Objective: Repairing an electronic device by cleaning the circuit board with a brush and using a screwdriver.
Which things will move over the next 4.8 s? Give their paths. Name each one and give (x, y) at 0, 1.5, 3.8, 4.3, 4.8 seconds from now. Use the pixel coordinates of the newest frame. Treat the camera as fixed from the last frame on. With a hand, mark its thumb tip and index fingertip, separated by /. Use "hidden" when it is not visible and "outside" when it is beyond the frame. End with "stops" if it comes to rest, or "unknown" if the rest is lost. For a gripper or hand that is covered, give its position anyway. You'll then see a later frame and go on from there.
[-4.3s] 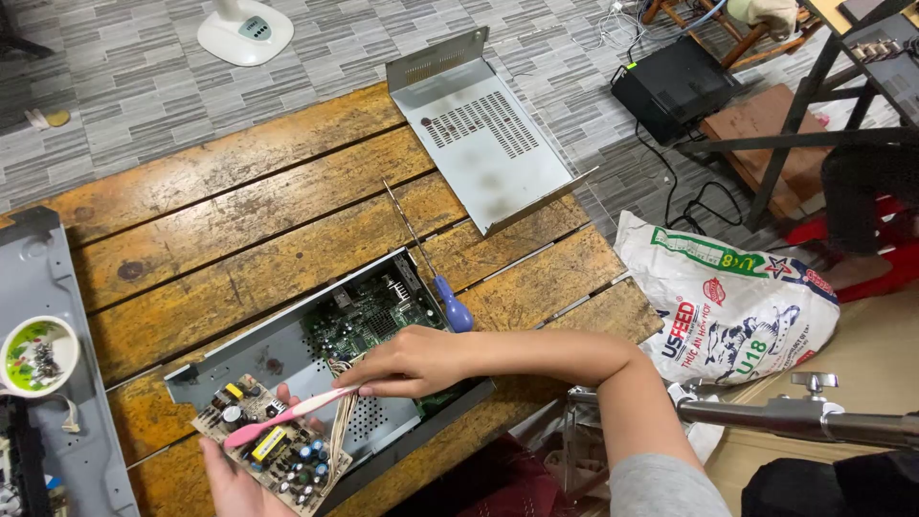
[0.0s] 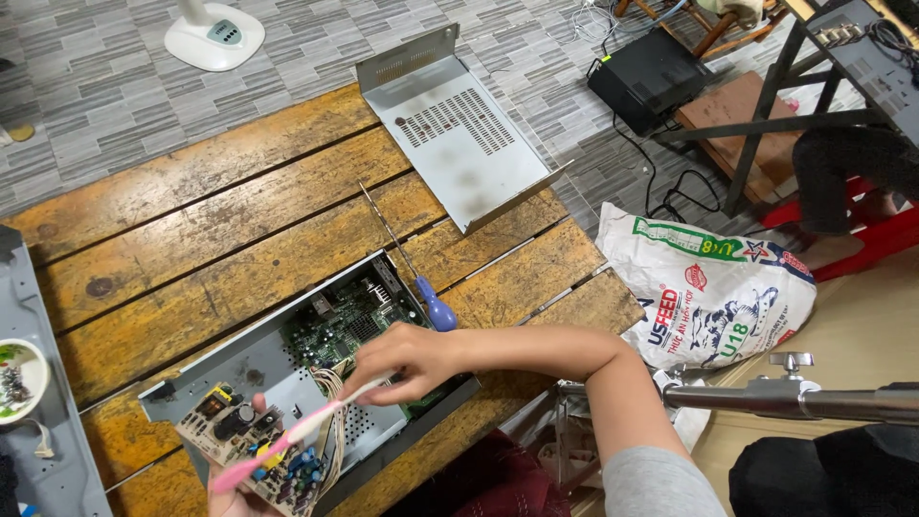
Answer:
pink toothbrush: (294, 435) (332, 393) (274, 359) (291, 361) (311, 372)
small beige power circuit board with wires: (254, 449) (294, 435) hidden (271, 439) (253, 457)
left hand: (265, 472)/(261, 482) (251, 440)/(260, 416) unknown
right hand: (363, 398)/(344, 401) (373, 379)/(354, 371) (347, 364)/(318, 353) (347, 355)/(320, 350) (361, 368)/(335, 366)

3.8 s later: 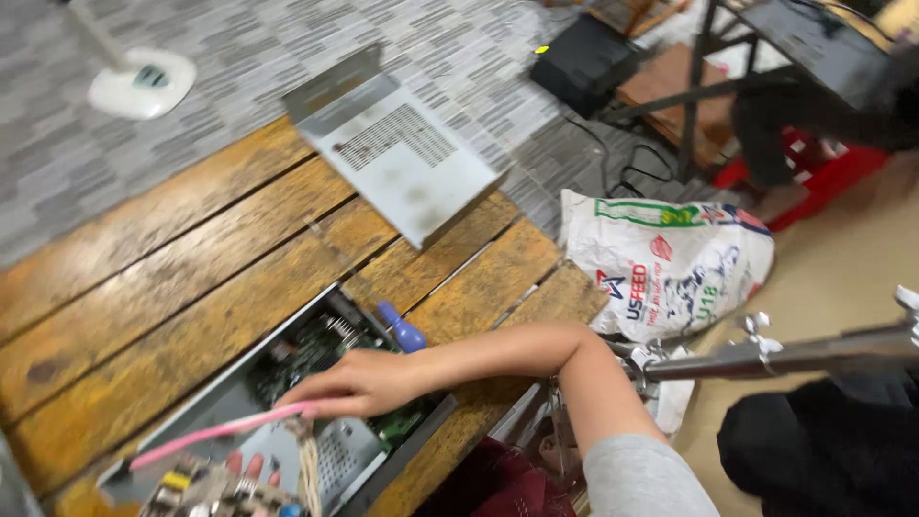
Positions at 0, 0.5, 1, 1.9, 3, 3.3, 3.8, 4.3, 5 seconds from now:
pink toothbrush: (230, 427) (251, 422) (276, 429) (275, 438) (271, 452) (274, 463) (277, 449) (274, 436) (264, 416)
small beige power circuit board with wires: hidden (246, 505) outside outside outside outside outside outside (224, 515)
right hand: (310, 415)/(278, 410) (310, 405)/(281, 405) (327, 415)/(300, 418) (326, 414)/(300, 424) (327, 431)/(294, 434) (331, 439)/(293, 445) (329, 431)/(294, 435) (332, 424)/(295, 424) (329, 411)/(292, 406)

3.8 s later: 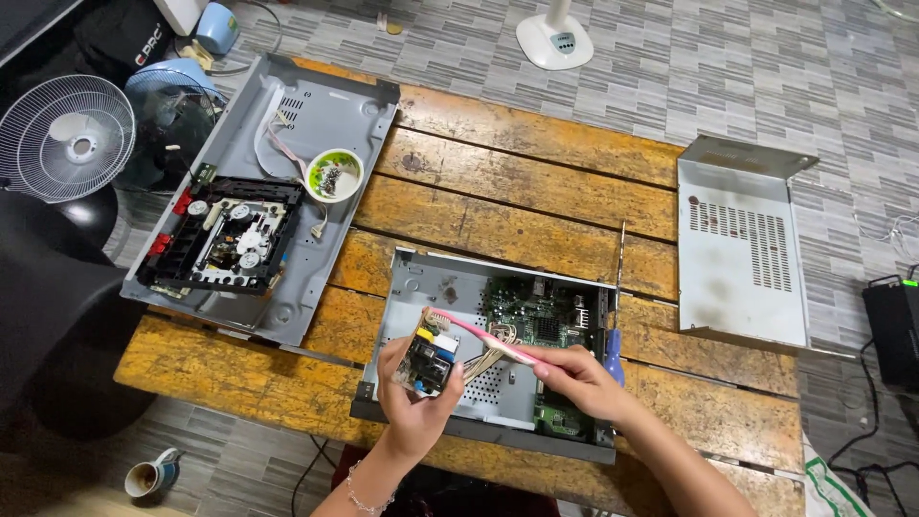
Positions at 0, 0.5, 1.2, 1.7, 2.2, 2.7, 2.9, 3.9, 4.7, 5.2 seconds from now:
pink toothbrush: (497, 342) (504, 333) (510, 315) (489, 344) (496, 357) (501, 357) (501, 328) (505, 322) stops
small beige power circuit board with wires: (428, 359) (444, 351) (450, 343) (411, 342) (447, 352) (438, 350) (438, 348) stops
left hand: (458, 369)/(418, 344) (468, 365)/(436, 335) (475, 357)/(448, 321) (450, 359)/(409, 326) (465, 363)/(439, 332) (459, 359)/(427, 325) stops
right hand: (538, 371)/(511, 346) (545, 370)/(520, 341) (548, 359)/(529, 329) (524, 375)/(500, 345) (519, 374)/(498, 351) (522, 374)/(500, 350) (542, 365)/(520, 338) stops

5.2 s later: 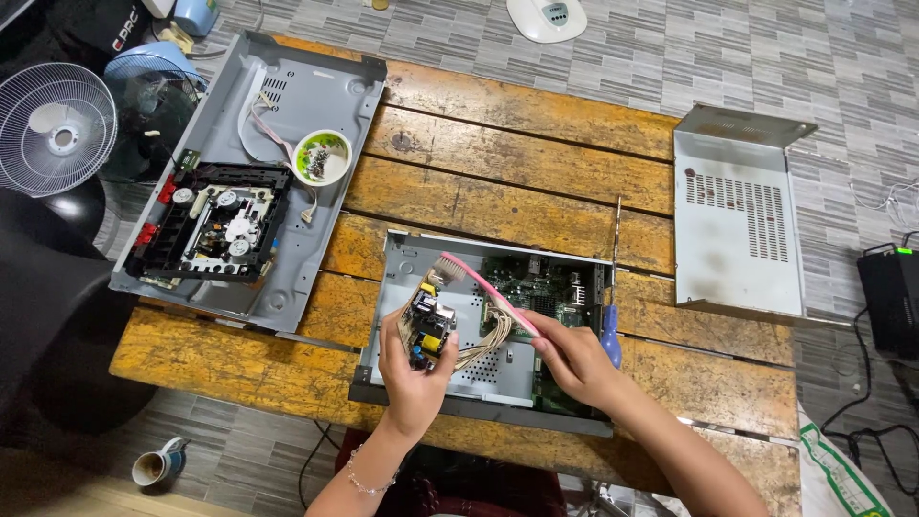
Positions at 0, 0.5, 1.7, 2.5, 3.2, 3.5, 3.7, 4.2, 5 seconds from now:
pink toothbrush: (503, 302) (497, 316) (496, 338) (532, 331) (530, 335) (525, 333) (532, 361) (570, 364) (503, 390)
small beige power circuit board with wires: (428, 325) (425, 325) (425, 325) (461, 346) (449, 340) (449, 337) (436, 334) (411, 325) (416, 331)
left hand: (453, 335)/(422, 310) (453, 334)/(422, 312) (453, 335)/(421, 311) (478, 361)/(455, 325) (470, 353)/(447, 317) (470, 353)/(441, 317) (457, 351)/(422, 317) (445, 347)/(403, 316) (449, 348)/(408, 315)
right hand: (534, 343)/(518, 314) (529, 347)/(510, 319) (519, 374)/(502, 359) (566, 347)/(550, 333) (557, 336)/(543, 333) (555, 348)/(544, 346) (544, 413)/(537, 381) (577, 412)/(571, 375) (514, 459)/(520, 423)

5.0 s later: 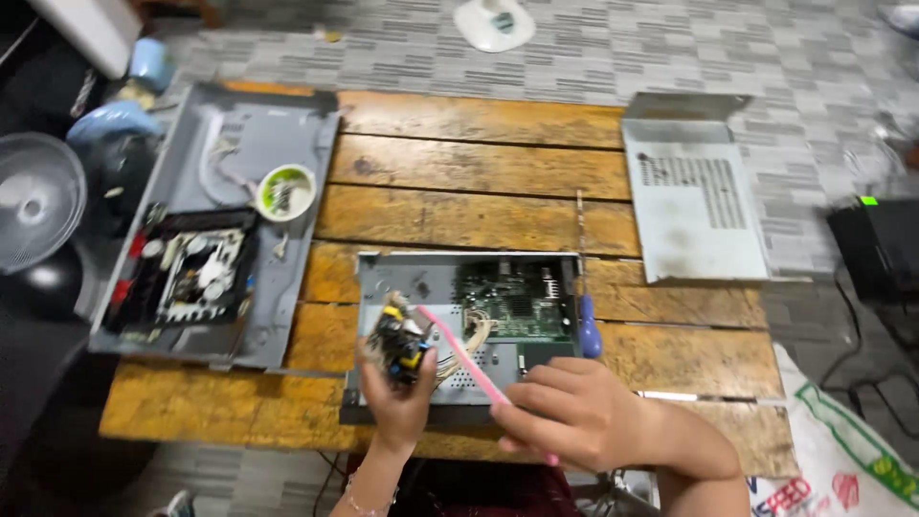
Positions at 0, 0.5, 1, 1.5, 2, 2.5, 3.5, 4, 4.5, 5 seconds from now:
pink toothbrush: (481, 381) (491, 364) (488, 366) (484, 359) (484, 359) (480, 348) (492, 322) (489, 322) (495, 318) (495, 312)
right hand: (499, 444)/(500, 409) (524, 434)/(516, 398) (515, 430)/(510, 397) (514, 423)/(506, 391) (508, 411)/(502, 385) (498, 371)/(487, 357) (527, 320)/(511, 316) (519, 323)/(504, 317) (533, 316)/(515, 310) (537, 312)/(519, 305)

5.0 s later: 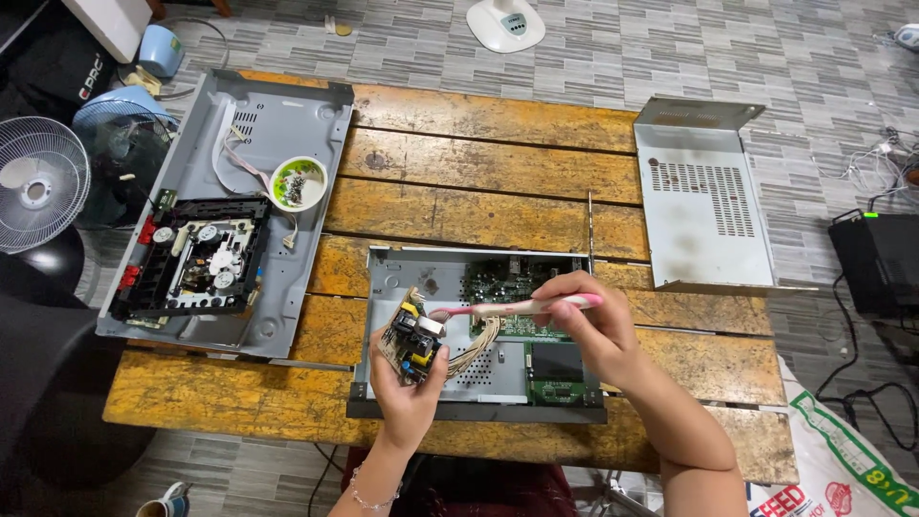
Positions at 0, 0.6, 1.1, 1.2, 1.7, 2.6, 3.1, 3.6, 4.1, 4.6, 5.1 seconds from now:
pink toothbrush: (510, 307) (511, 296) (499, 315) (504, 312) (504, 300) (510, 320) (510, 328) (497, 325) (465, 339) (489, 355) (488, 358)
small beige power circuit board with wires: (411, 339) (412, 338) (412, 338) (411, 338) (412, 339) (420, 338) (423, 339) (414, 333) (393, 333) (389, 334) (362, 347)
left hand: (447, 350)/(408, 325) (446, 351)/(408, 325) (446, 352)/(408, 326) (446, 352)/(409, 325) (446, 353)/(409, 327) (448, 344)/(415, 324) (449, 342)/(419, 324) (452, 339)/(403, 319) (423, 337)/(370, 312) (411, 346)/(355, 338) (386, 338)/(325, 333)
right hand: (552, 308)/(534, 301) (557, 306)/(538, 299) (534, 330)/(513, 316) (545, 326)/(523, 314) (555, 321)/(530, 307) (551, 351)/(533, 332) (549, 348)/(538, 327) (531, 358)/(516, 339) (505, 384)/(489, 360) (520, 390)/(514, 377) (525, 387)/(514, 376)

